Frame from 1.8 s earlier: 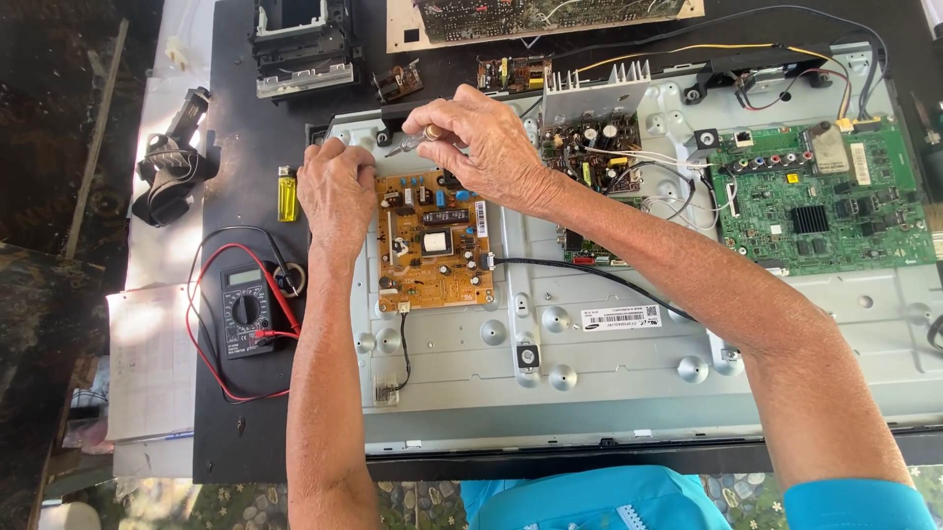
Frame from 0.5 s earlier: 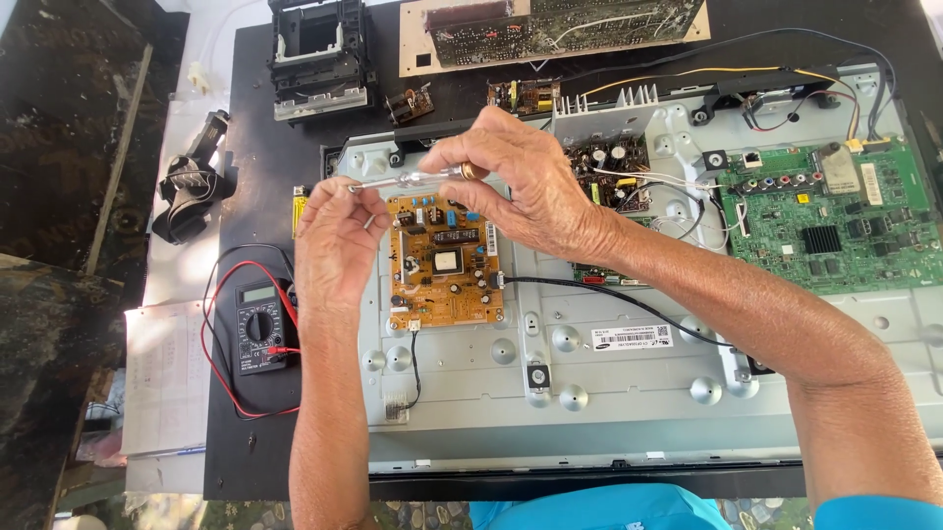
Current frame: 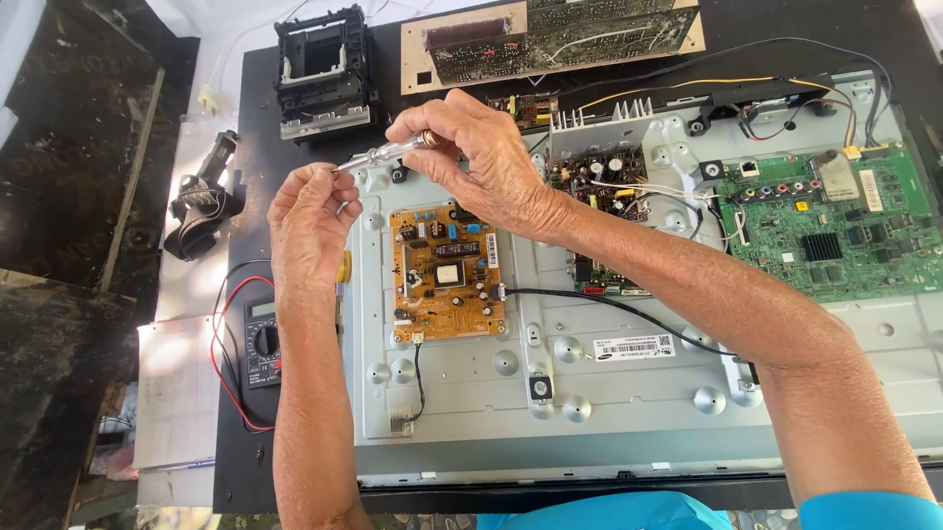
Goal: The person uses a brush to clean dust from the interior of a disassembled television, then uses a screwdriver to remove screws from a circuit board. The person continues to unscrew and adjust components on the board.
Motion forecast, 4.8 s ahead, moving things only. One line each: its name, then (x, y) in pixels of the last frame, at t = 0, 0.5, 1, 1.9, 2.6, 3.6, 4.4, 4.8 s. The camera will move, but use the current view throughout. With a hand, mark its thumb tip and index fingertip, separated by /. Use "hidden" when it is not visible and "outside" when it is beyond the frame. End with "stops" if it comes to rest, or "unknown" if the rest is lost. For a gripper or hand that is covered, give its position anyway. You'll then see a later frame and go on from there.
clear-handled tester screwdriver: (385, 153) (409, 150) (429, 140) (496, 151) (464, 178) (494, 174) (479, 184) (452, 189)
left hand: (325, 172)/(331, 174) (363, 164)/(369, 159) (378, 167)/(387, 165) (376, 189)/(384, 187) (389, 215)/(392, 217) (391, 217)/(388, 222) (393, 215)/(393, 216) (388, 214)/(391, 212)
right hand: (407, 153)/(395, 134) (428, 151)/(418, 132) (454, 137)/(447, 120) (514, 151)/(506, 136) (481, 178)/(474, 161) (510, 173)/(503, 154) (501, 181)/(494, 166) (473, 185)/(464, 168)

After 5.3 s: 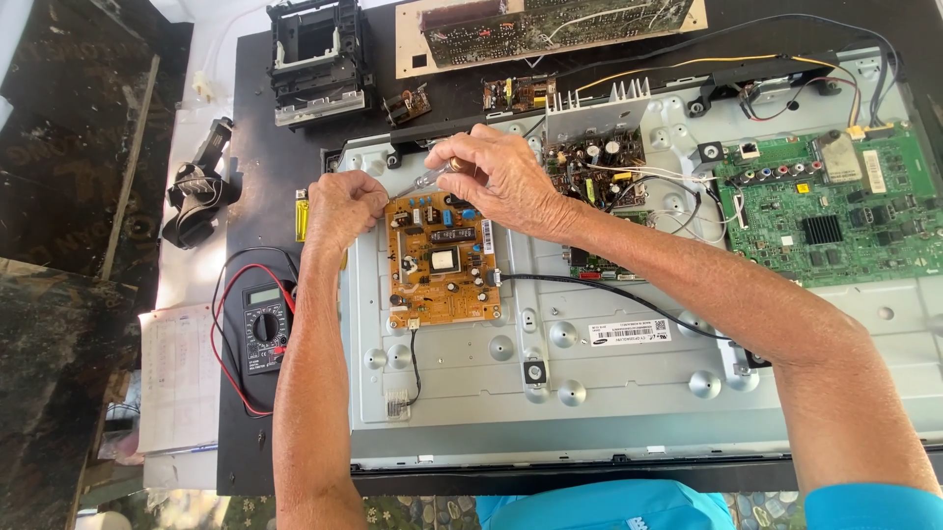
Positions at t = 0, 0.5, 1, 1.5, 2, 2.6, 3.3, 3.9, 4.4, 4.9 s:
clear-handled tester screwdriver: (424, 181) (420, 187) (420, 188) (422, 180) (420, 178) (413, 182) (414, 185) (409, 181) (378, 168) (367, 167)
right hand: (439, 180)/(431, 166) (434, 185)/(423, 172) (434, 190)/(421, 176) (438, 179)/(429, 165) (435, 178)/(426, 162) (426, 182)/(415, 168) (424, 182)/(417, 171) (420, 178)/(414, 167) (359, 168)/(373, 159) (352, 167)/(343, 150)

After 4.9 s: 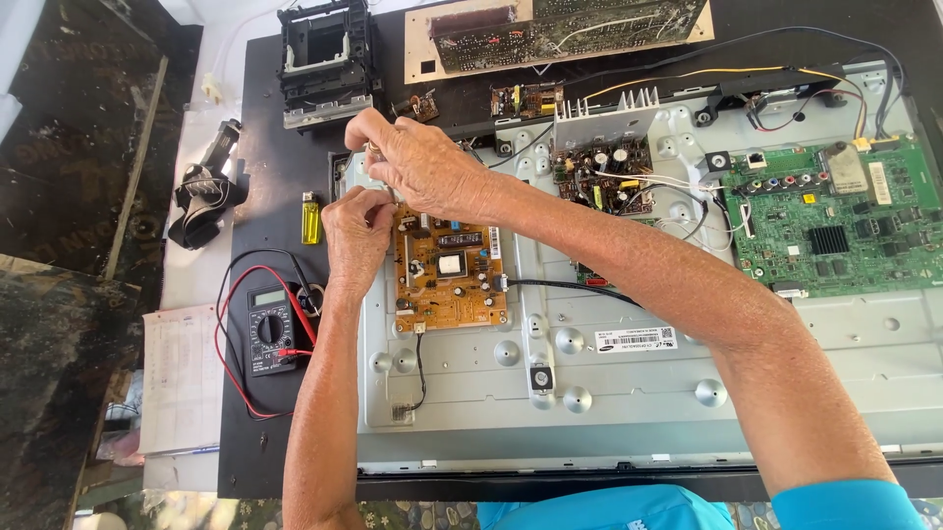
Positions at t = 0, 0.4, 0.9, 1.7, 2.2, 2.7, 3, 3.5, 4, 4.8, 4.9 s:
clear-handled tester screwdriver: (382, 169) (378, 175) (376, 171) (376, 172) hidden hidden hidden hidden (383, 174) (404, 165) (405, 163)
right hand: (367, 169)/(359, 152) (365, 168)/(352, 157) (362, 161)/(349, 143) (362, 172)/(361, 153) (360, 184)/(337, 176) (359, 191)/(349, 179) (358, 188)/(356, 174) (359, 195)/(360, 182) (376, 183)/(379, 173) (390, 161)/(392, 152) (391, 159)/(394, 151)

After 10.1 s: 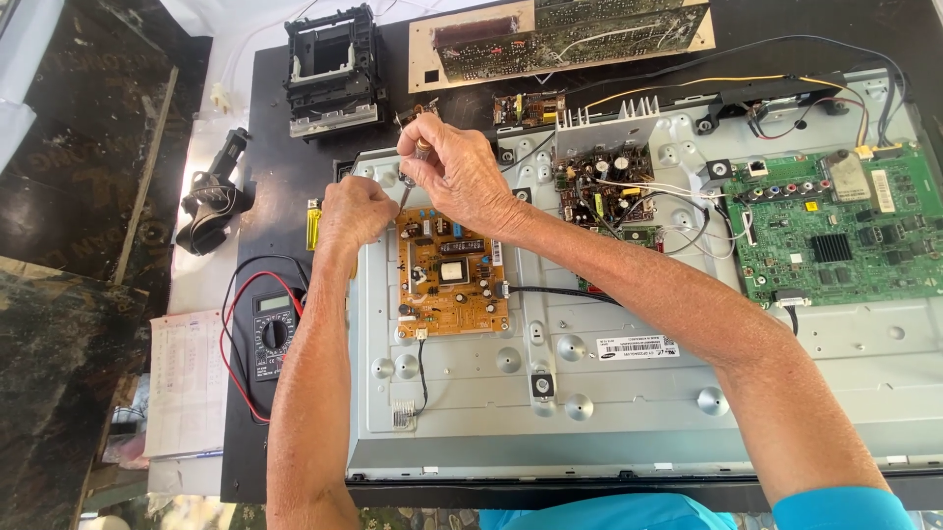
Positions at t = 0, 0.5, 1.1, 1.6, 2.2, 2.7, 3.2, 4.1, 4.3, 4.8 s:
clear-handled tester screwdriver: (413, 172) (408, 178) (404, 179) (407, 180) (404, 180) (397, 184) (374, 179) (372, 179) hidden hidden
right hand: (400, 155)/(404, 149) (396, 161)/(396, 156) (398, 162)/(398, 157) (396, 165)/(398, 156) (396, 166)/(396, 158) (384, 169)/(388, 162) (364, 180)/(361, 168) (362, 182)/(349, 167) (361, 184)/(351, 169) (361, 196)/(352, 177)

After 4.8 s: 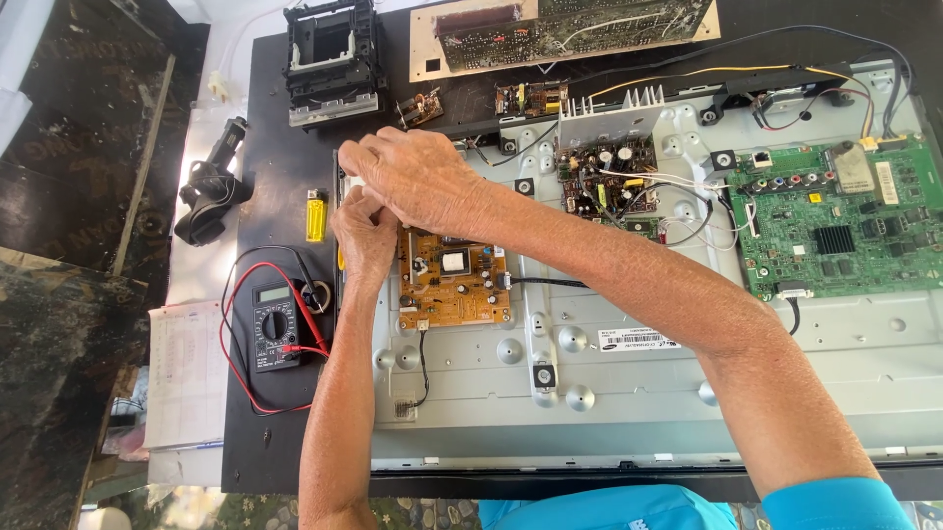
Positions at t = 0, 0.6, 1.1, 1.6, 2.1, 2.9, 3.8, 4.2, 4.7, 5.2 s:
clear-handled tester screwdriver: hidden hidden (400, 185) (413, 177) (414, 169) (436, 130) (393, 193) hidden hidden hidden
left hand: (387, 200)/(396, 201) (388, 212)/(398, 203) (397, 222)/(406, 211) (390, 224)/(402, 211) (398, 216)/(403, 201) (383, 204)/(383, 196) (372, 202)/(377, 195) (392, 218)/(394, 213) stops
right hand: (365, 188)/(357, 169) (366, 185)/(377, 166) (374, 177)/(387, 161) (387, 160)/(397, 145) (398, 154)/(406, 140) (425, 113)/(419, 110) (390, 192)/(395, 195) (399, 201)/(403, 207) (399, 206)/(397, 208) (397, 198)/(396, 193)

